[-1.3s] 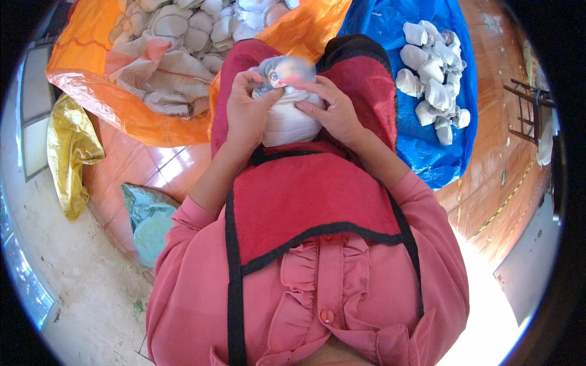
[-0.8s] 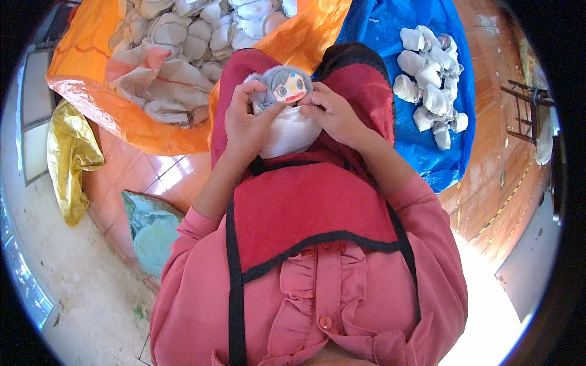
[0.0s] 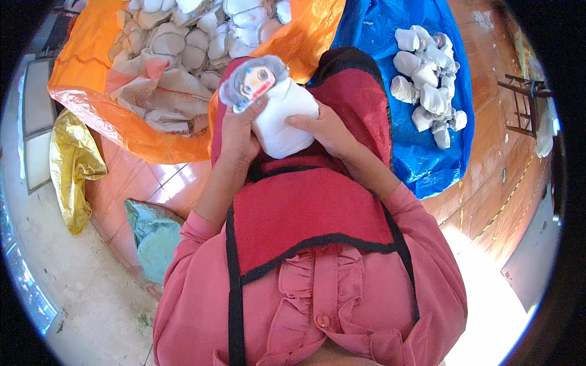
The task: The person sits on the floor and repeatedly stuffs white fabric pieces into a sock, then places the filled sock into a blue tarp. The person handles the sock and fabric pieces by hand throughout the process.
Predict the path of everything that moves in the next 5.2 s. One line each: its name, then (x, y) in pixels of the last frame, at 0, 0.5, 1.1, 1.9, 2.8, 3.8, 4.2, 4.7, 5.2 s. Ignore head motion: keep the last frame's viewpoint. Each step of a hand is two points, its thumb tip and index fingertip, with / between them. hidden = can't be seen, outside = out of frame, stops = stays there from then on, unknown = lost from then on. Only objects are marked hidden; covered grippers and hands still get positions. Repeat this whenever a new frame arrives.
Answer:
white and grey plush doll cover with a face: (277, 110) (252, 90) (257, 90) (265, 98) (297, 99) (301, 111) (319, 107) (407, 112) (395, 117)
left hand: (266, 100)/(255, 83) (227, 77)/(243, 67) (231, 81)/(222, 74) (239, 87)/(239, 77) (292, 99)/(274, 96) (300, 120)/(297, 109) (317, 132)/(313, 118) (344, 130)/(343, 120) (360, 130)/(358, 104)
right hand: (289, 118)/(285, 102) (309, 99)/(299, 98) (295, 106)/(282, 109) (289, 122)/(287, 128) (306, 107)/(305, 91) (306, 110)/(305, 93) (327, 105)/(331, 85) (424, 122)/(426, 109) (409, 133)/(408, 110)

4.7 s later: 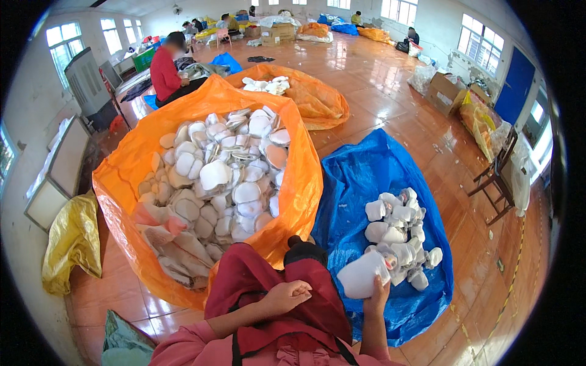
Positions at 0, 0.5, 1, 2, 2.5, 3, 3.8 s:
white and grey plush doll cover with a face: (364, 274) (352, 280) (313, 258) (346, 257) (363, 324) (408, 238) hidden
left hand: (309, 296)/(309, 289) (319, 294)/(319, 276) (311, 265)/(311, 254) (331, 279)/(334, 266) (258, 265)/(259, 260) (248, 262)/(249, 256) (212, 256)/(212, 252)
right hand: (378, 276)/(381, 266) (363, 288)/(364, 272) (324, 276)/(328, 258) (351, 277)/(356, 263) (365, 324)/(366, 324) (395, 250)/(395, 246) (311, 267)/(308, 261)

